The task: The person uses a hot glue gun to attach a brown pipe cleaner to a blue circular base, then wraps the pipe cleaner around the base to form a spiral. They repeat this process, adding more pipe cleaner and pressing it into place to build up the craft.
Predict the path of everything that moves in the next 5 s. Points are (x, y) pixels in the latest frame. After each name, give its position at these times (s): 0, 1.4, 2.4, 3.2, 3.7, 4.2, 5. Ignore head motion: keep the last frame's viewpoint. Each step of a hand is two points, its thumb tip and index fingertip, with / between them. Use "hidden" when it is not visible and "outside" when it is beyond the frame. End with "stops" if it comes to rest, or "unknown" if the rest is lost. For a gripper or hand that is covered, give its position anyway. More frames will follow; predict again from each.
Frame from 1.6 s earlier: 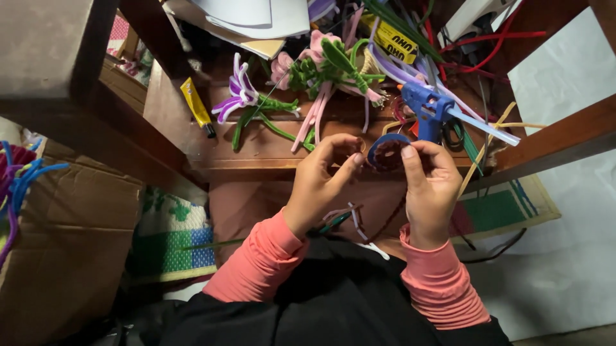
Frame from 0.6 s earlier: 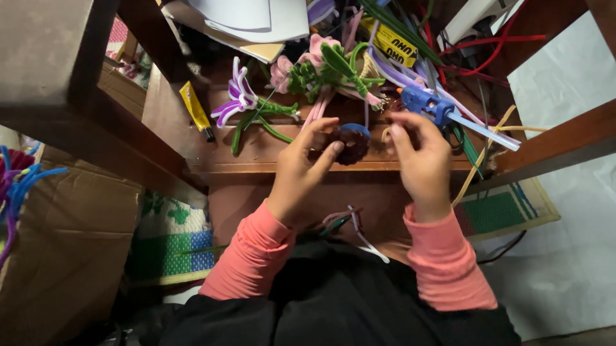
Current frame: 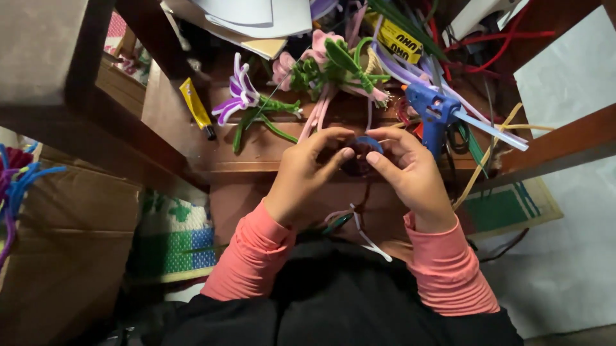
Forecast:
blue circular base with brown coil: (362, 156) (372, 170) (381, 164) (381, 160) (380, 162) (380, 163) (374, 163)
left hand: (356, 151)/(356, 130) (358, 162)/(367, 130) (370, 159)/(369, 152) (375, 160)/(376, 148) (373, 158)/(372, 155) (371, 158)/(368, 157) (366, 157)/(365, 149)
right hand: (367, 155)/(366, 129) (362, 174)/(384, 144) (375, 170)/(389, 153) (377, 168)/(383, 153) (390, 164)/(394, 150) (394, 153)/(394, 152) (383, 156)/(389, 146)

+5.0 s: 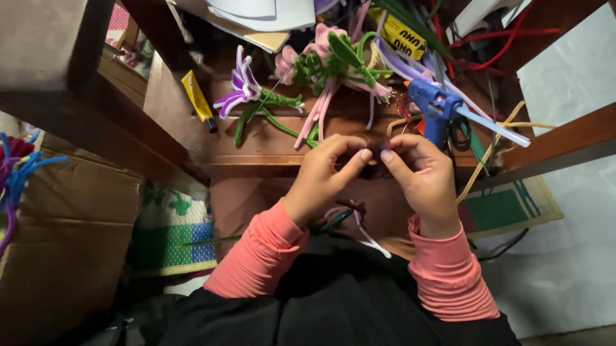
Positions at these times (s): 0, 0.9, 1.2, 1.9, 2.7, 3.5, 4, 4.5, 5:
blue circular base with brown coil: (375, 161) (314, 118) (309, 122) (341, 106) (342, 107) (343, 109) (345, 109) (353, 112) (366, 128)
brown pipe cleaner: hidden (318, 198) (318, 198) hidden hidden (346, 198) (347, 183) (369, 96) (372, 110)
short pink pipe cleaner: (338, 211) (338, 211) (338, 211) (355, 182) (381, 140) (316, 201) stops
left hand: (368, 154)/(367, 147) (301, 113)/(302, 113) (301, 116)/(302, 111) (328, 100)/(327, 94) (328, 100)/(331, 97) (332, 101)/(333, 100) (335, 101)/(335, 101) (345, 105)/(345, 98) (357, 124)/(360, 115)
right hand: (385, 154)/(391, 144) (481, 137)/(479, 130) (423, 133)/(423, 124) (316, 223)/(323, 215) (395, 113)/(391, 107) (364, 207)/(364, 201) (349, 188)/(345, 185) (373, 102)/(372, 94) (370, 118)/(376, 112)

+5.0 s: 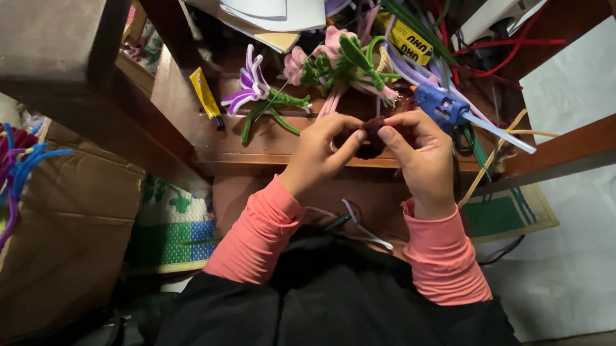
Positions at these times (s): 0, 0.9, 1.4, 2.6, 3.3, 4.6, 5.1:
blue circular base with brown coil: (371, 139) (379, 170) (379, 187) (369, 181) hidden hidden hidden
brown pipe cleaner: (378, 123) (380, 143) (387, 150) (389, 164) (384, 159) (387, 159) (390, 160)
left hand: (362, 135)/(365, 126) (377, 146)/(380, 138) (381, 150)/(382, 147) (384, 164)/(386, 155) (381, 158)/(381, 151) (385, 159)/(384, 151) (388, 160)/(387, 154)
right hand: (376, 130)/(381, 123) (384, 141)/(384, 138) (390, 150)/(388, 147) (392, 164)/(394, 163) (386, 158)/(389, 158) (393, 158)/(391, 152) (395, 156)/(395, 155)

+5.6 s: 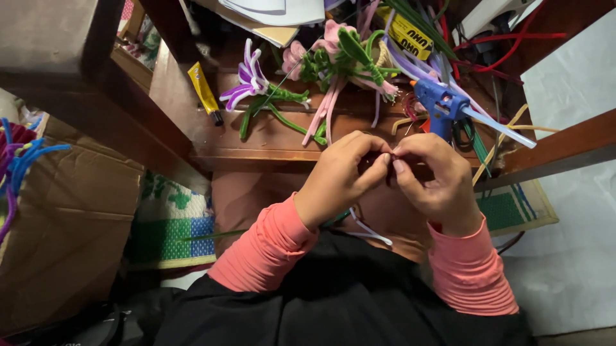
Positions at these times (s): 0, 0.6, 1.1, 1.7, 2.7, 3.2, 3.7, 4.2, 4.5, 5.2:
blue circular base with brown coil: hidden hidden hidden hidden (366, 192) (374, 180) (367, 156) (376, 163) (377, 163) (384, 165)
brown pipe cleaner: (392, 160) (394, 159) (392, 160) (393, 157) (389, 158) (396, 144) (408, 147) (388, 198) (388, 211) (385, 213)
left hand: (387, 156)/(386, 149) (391, 159)/(388, 153) (388, 159)/(384, 153) (385, 157)/(388, 144) (387, 157)/(383, 152) (393, 157)/(394, 124) (368, 157)/(367, 128) (376, 166)/(376, 137) (379, 164)/(381, 138) (374, 164)/(381, 142)
right hand: (394, 157)/(396, 152) (400, 158)/(398, 153) (394, 160)/(394, 156) (395, 155)/(396, 154) (394, 157)/(396, 152) (410, 144)/(408, 145) (426, 159)/(423, 157) (389, 156)/(391, 153) (394, 161)/(395, 156) (394, 164)/(396, 158)

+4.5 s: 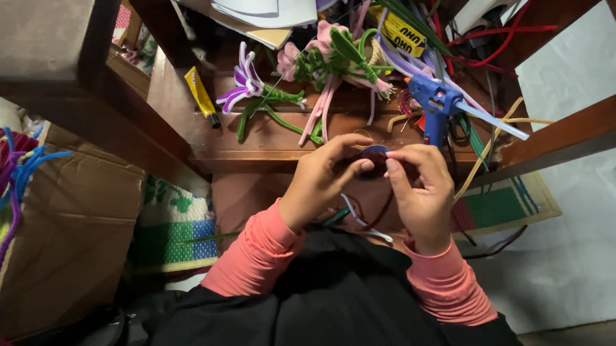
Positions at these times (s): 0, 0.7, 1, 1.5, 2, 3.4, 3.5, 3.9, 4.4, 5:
blue circular base with brown coil: (372, 161) (379, 164) (377, 172) (377, 170) (378, 166) (377, 159) (377, 160) (370, 163) (349, 172) (320, 134)
brown pipe cleaner: (384, 209) (382, 211) (384, 209) (388, 207) (393, 205) hidden hidden hidden (354, 125) (351, 66)
left hand: (374, 162)/(375, 136) (368, 163)/(375, 140) (377, 169)/(377, 161) (379, 169)/(377, 154) (377, 163)/(375, 151) (370, 152)/(371, 151) (372, 155)/(373, 152) (364, 153)/(362, 152) (339, 157)/(342, 160) (303, 122)/(307, 126)
right hand: (389, 159)/(389, 154) (389, 162)/(391, 155) (381, 169)/(382, 165) (388, 164)/(390, 164) (388, 163)/(391, 160) (386, 158)/(394, 155) (386, 158)/(394, 155) (382, 162)/(384, 149) (357, 117)/(349, 105) (425, 127)/(454, 124)

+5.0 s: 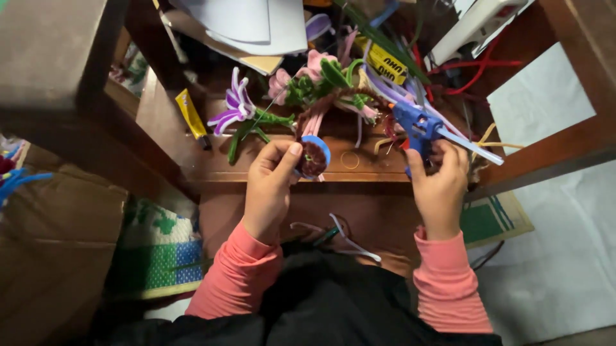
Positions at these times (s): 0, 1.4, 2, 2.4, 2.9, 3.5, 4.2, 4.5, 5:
blue circular base with brown coil: (312, 157) (358, 179) (359, 182) (360, 181) (359, 181) (358, 174) (353, 170) (348, 165) (317, 153)
brown pipe cleaner: (342, 93) (393, 152) (392, 156) (392, 156) (390, 152) (381, 141) (376, 129) (366, 118) (337, 99)
blue hot glue gun: (419, 124) (434, 197) (433, 193) (433, 193) (433, 196) (434, 197) (429, 202) (421, 207) (420, 147)
left hand: (296, 145)/(299, 149) (347, 177)/(347, 174) (353, 180)/(352, 175) (355, 180)/(353, 175) (353, 179)/(352, 174) (344, 170)/(347, 174) (340, 165)/(341, 170) (331, 160)/(335, 162) (298, 147)/(302, 144)
right hand: (410, 150)/(436, 147) (415, 216)/(420, 203) (415, 212)/(424, 208) (416, 214)/(430, 199) (413, 215)/(429, 202) (412, 216)/(426, 205) (408, 222)/(431, 211) (399, 223)/(421, 213) (408, 160)/(425, 160)

